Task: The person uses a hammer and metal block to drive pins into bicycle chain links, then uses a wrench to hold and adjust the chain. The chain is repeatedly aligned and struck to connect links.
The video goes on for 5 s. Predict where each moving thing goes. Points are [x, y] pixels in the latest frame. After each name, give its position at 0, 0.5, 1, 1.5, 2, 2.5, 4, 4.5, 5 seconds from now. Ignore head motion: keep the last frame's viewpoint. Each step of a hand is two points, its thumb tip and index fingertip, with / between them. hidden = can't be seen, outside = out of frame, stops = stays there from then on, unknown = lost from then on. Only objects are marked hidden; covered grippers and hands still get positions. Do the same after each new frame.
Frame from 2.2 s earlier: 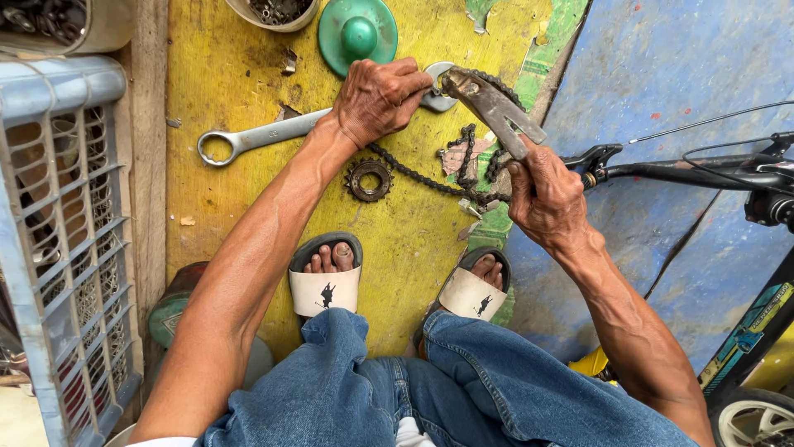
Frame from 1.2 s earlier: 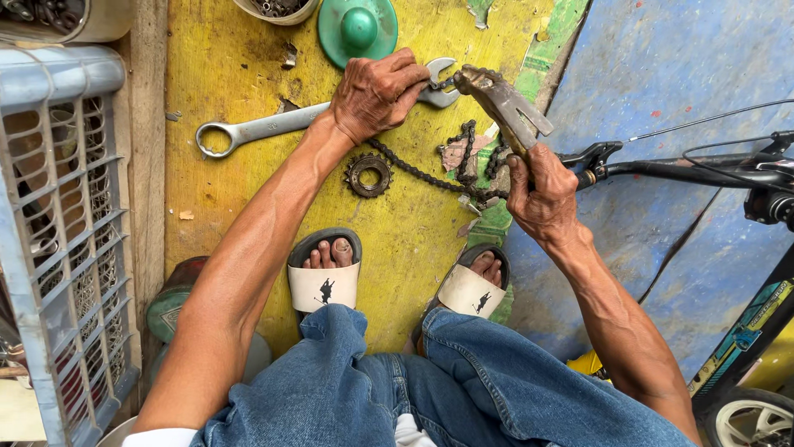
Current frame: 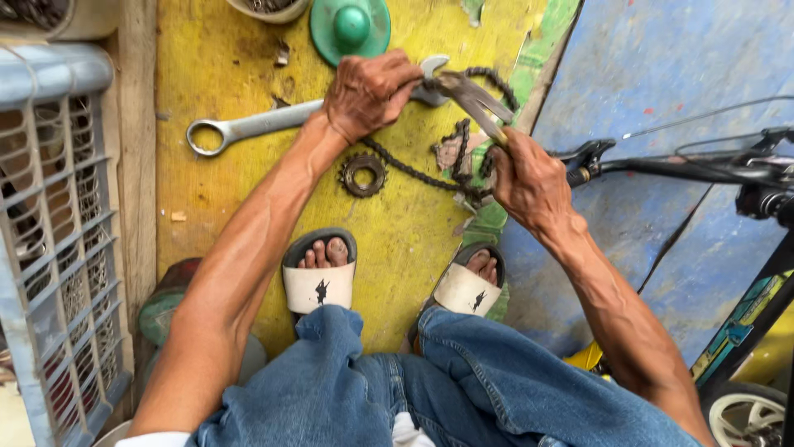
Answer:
claw hammer with yellow and black handle: [484, 114] [500, 117] [552, 42] [535, 73] [479, 112] [472, 113] [481, 117] [588, 51] [581, 80]
long bicycle chain: [449, 186] [450, 186] [452, 186] [451, 182] [448, 184] [448, 184] [448, 184] [450, 184] [434, 179]
right hand: [500, 149]/[505, 132] [503, 151]/[509, 146] [547, 68]/[567, 47] [533, 111]/[537, 94] [491, 150]/[494, 127] [484, 152]/[486, 130] [491, 149]/[491, 131] [579, 55]/[600, 38] [438, 154]/[440, 141]

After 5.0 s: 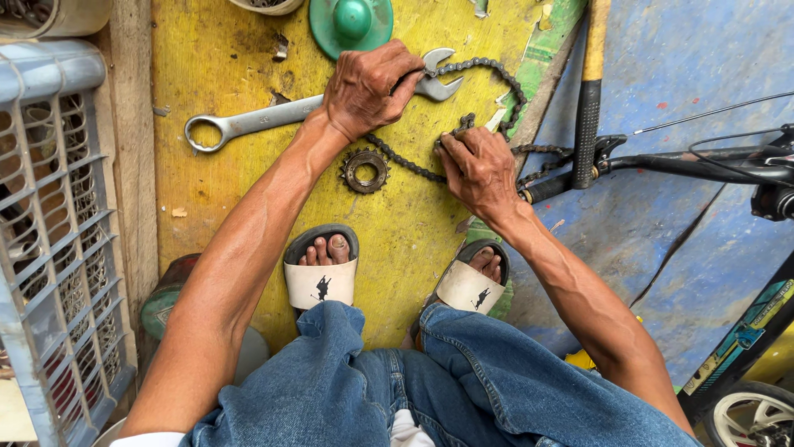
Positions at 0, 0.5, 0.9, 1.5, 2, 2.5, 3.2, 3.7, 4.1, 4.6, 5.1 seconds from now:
claw hammer with yellow and black handle: [592, 77] [592, 77] [592, 77] [592, 77] [592, 77] [592, 77] [592, 77] [592, 77] [592, 77] [598, 94] [546, 151]
long bicycle chain: [437, 178] [434, 176] [449, 181] stops
small metal nut: [439, 144] [441, 146] [443, 84] hidden hidden hidden hidden [432, 73] stops
right hand: [441, 151]/[443, 138] [444, 147]/[449, 136] [447, 93]/[454, 76] [462, 112]/[462, 101] [443, 82]/[444, 66] [436, 81]/[435, 60] [432, 80]/[437, 62] [430, 82]/[435, 62] [563, 58]/[595, 29] [579, 111]/[570, 107] [523, 184]/[517, 171]

